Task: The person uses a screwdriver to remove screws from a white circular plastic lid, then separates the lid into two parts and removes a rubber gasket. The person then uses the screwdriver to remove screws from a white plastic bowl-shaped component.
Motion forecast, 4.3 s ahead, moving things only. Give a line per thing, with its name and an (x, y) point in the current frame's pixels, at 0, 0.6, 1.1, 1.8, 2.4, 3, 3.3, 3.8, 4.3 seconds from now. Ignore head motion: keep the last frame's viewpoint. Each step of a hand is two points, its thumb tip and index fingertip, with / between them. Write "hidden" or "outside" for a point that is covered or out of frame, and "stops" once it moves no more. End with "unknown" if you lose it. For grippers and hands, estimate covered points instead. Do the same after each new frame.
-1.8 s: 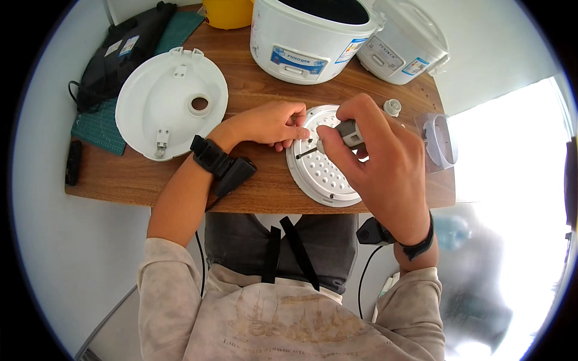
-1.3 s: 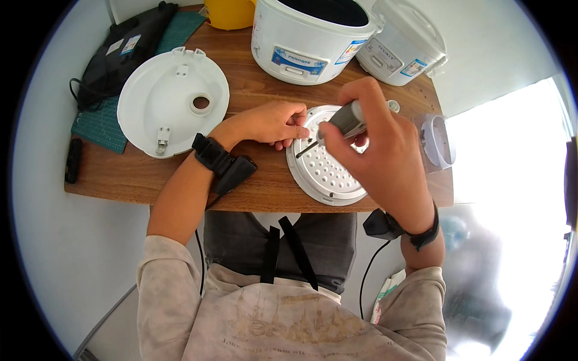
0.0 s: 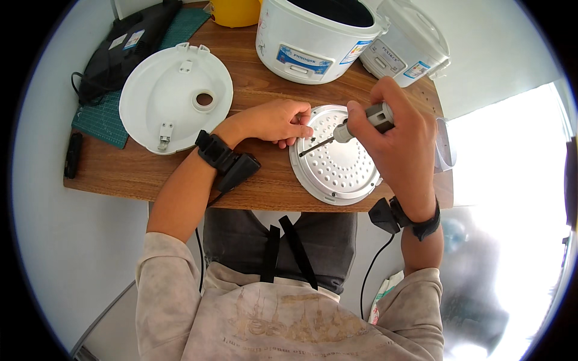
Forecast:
grey-handled screwdriver: (354, 128) (340, 125) (343, 125) (329, 118) (339, 121) (336, 119) (337, 123) (349, 127) (350, 126)
right hand: (352, 106)/(374, 108) (330, 114)/(352, 102) (332, 119)/(353, 104) (324, 110)/(337, 101) (329, 122)/(347, 106) (332, 116)/(349, 98) (329, 122)/(347, 106) (348, 120)/(363, 103) (343, 129)/(359, 108)

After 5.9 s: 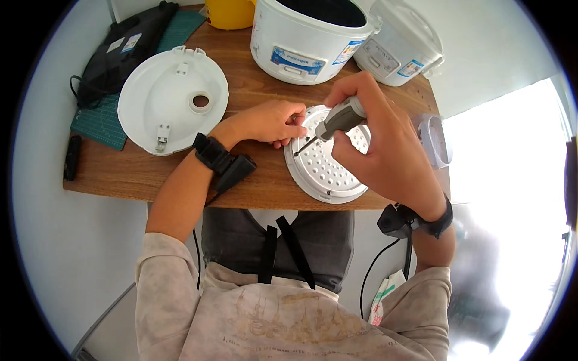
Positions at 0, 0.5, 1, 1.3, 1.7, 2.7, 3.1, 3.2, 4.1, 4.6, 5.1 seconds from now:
grey-handled screwdriver: (336, 122) (334, 112) (331, 111) (331, 114) (362, 121) (384, 145) (387, 147) (389, 147) (386, 158) (378, 154) (372, 156)
round dimpled inner lid with white rim: (330, 154) (330, 154) (330, 154) (330, 154) (330, 154) (330, 154) (330, 154) (330, 154) (329, 141) stops
small dark screw: (296, 154) (295, 153) (295, 154) (295, 154) (295, 154) (299, 157) (314, 142) (315, 142) hidden hidden hidden
left hand: (306, 132)/(295, 129) (304, 133)/(293, 129) (304, 133)/(294, 129) (305, 132)/(294, 129) (305, 134)/(294, 129) (295, 161)/(294, 155) (310, 144)/(310, 138) (311, 137)/(312, 131) (304, 122)/(303, 111) (308, 172)/(314, 168) (305, 172)/(315, 172)
right hand: (323, 134)/(336, 105) (328, 125)/(329, 78) (334, 123)/(335, 82) (332, 128)/(336, 83) (354, 126)/(374, 85) (386, 146)/(412, 116) (391, 146)/(418, 117) (393, 146)/(420, 118) (387, 162)/(411, 124) (380, 162)/(401, 116) (370, 165)/(385, 119)

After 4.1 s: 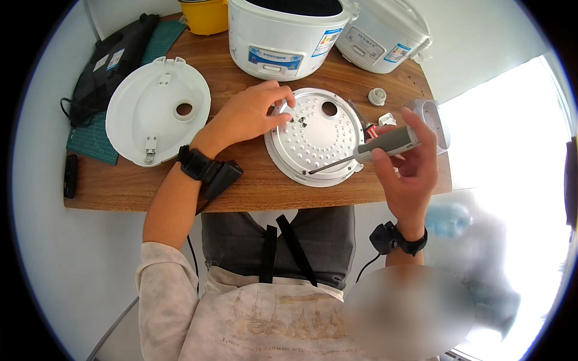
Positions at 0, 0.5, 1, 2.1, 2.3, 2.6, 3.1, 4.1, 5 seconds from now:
grey-handled screwdriver: (374, 149) (364, 146) (356, 149) (348, 155) (346, 155) (345, 156) (345, 146) (337, 156) (363, 158)
left hand: (289, 120)/(288, 109) (297, 170)/(303, 165) (294, 170)/(305, 170) (287, 114)/(279, 94) (288, 115)/(285, 94) stops
right hand: (375, 153)/(398, 112) (367, 154)/(384, 104) (357, 158)/(366, 108) (329, 150)/(365, 145) (332, 143)/(359, 140) (339, 158)/(356, 138) (339, 150)/(357, 121) (327, 162)/(341, 146) (362, 167)/(379, 136)

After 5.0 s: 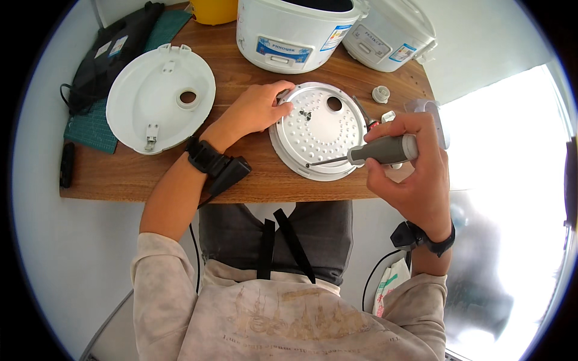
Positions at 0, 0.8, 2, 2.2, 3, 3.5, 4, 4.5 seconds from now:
grey-handled screwdriver: (371, 153) (359, 152) (355, 145) (356, 148) (345, 153) (343, 155) (348, 148) (347, 149)
right hand: (370, 161)/(388, 131) (357, 163)/(371, 132) (357, 151)/(366, 122) (359, 157)/(367, 129) (332, 153)/(351, 139) (335, 164)/(347, 144) (335, 154)/(358, 126) (337, 154)/(359, 130)

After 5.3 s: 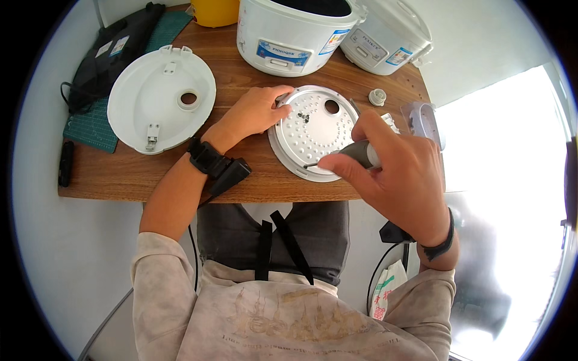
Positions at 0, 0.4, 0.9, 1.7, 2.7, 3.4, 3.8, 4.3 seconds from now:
grey-handled screwdriver: (347, 156) (345, 151) (359, 153) (357, 152) (354, 150) (355, 151) (352, 155) (342, 150)
right hand: (347, 162)/(363, 142) (347, 162)/(353, 135) (358, 152)/(377, 133) (356, 143)/(373, 132) (350, 140)/(369, 129) (350, 142)/(371, 133) (345, 145)/(367, 137) (334, 157)/(349, 138)

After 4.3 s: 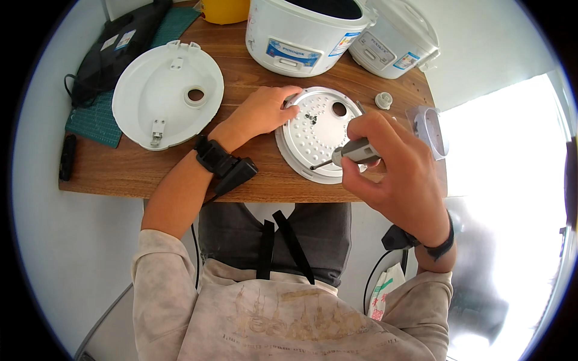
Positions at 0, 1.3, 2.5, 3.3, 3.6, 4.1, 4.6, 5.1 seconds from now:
grey-handled screwdriver: (351, 153) (358, 154) (359, 147) (361, 148) (356, 151) (373, 150) (384, 115) (398, 125)
small dark screw: (312, 168) (312, 167) (314, 167) (314, 167) (313, 167) (314, 155) (314, 119) (313, 118)
left hand: (298, 109)/(301, 89) (296, 111)/(297, 92) (297, 109)/(298, 91) (297, 109)/(298, 91) (297, 109)/(299, 89) (298, 109)/(299, 88) (306, 119)/(316, 113) (306, 121)/(305, 112)
right hand: (342, 159)/(358, 140) (348, 162)/(368, 121) (363, 160)/(385, 125) (369, 157)/(383, 125) (357, 160)/(367, 125) (370, 151)/(389, 128) (387, 107)/(405, 101) (402, 118)/(422, 110)

